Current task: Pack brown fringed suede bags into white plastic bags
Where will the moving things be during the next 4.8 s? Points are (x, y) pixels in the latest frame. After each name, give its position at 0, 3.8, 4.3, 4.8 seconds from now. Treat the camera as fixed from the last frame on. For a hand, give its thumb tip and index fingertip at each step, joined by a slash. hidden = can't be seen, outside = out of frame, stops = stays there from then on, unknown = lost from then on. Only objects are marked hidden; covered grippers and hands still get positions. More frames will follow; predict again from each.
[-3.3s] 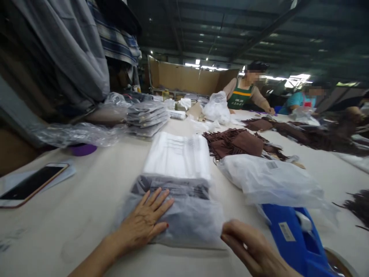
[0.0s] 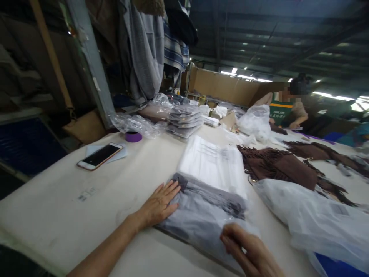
brown bag packed in frosted plastic: (203, 217) hidden hidden (199, 134)
brown fringed suede bag: hidden (297, 167) (304, 172) (331, 191)

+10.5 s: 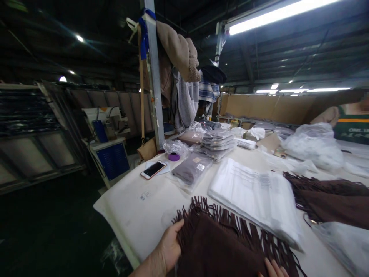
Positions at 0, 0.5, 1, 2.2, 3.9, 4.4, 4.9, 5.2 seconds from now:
brown fringed suede bag: (225, 248) (226, 251) (235, 260) (247, 258) outside outside outside outside
left hand: (188, 220)/(195, 220) (194, 216)/(197, 209) outside/(251, 270) (213, 215)/(208, 228) (190, 249)/(193, 228) outside (181, 265)/(179, 272) (173, 274)/(175, 271)

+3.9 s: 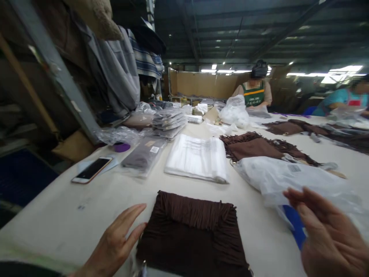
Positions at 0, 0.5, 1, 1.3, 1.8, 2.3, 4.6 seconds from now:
brown fringed suede bag: (193, 233) (195, 227) (197, 223) (200, 219) (198, 220) (200, 222) (200, 218)
brown cardboard hang tag: hidden hidden hidden hidden hidden outside (131, 220)
left hand: (146, 228)/(149, 208) (135, 276)/(135, 267) (143, 245)/(144, 251) (136, 257)/(140, 253) (145, 258)/(145, 264) (128, 258)/(130, 257) (133, 224)/(127, 223)

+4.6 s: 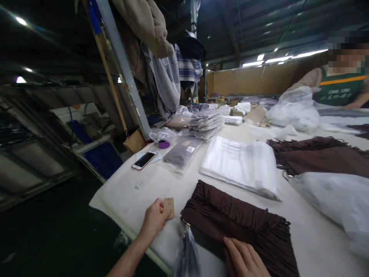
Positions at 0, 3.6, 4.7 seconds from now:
brown fringed suede bag: (238, 228) (236, 200) (236, 200)
strap wrapped in clear plastic: hidden outside (241, 212)
left hand: (170, 211)/(166, 209) (256, 261)/(262, 220) (223, 189)/(220, 194)
right hand: (234, 251)/(225, 240) outside (267, 217)/(271, 208)

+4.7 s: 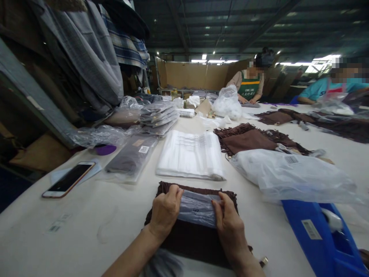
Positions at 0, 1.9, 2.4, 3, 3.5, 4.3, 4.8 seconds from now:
right hand: (218, 204)/(220, 194) outside (224, 180)/(227, 186) (205, 167)/(205, 169) (205, 165)/(204, 166) (222, 166)/(217, 168) (232, 166)/(228, 162)

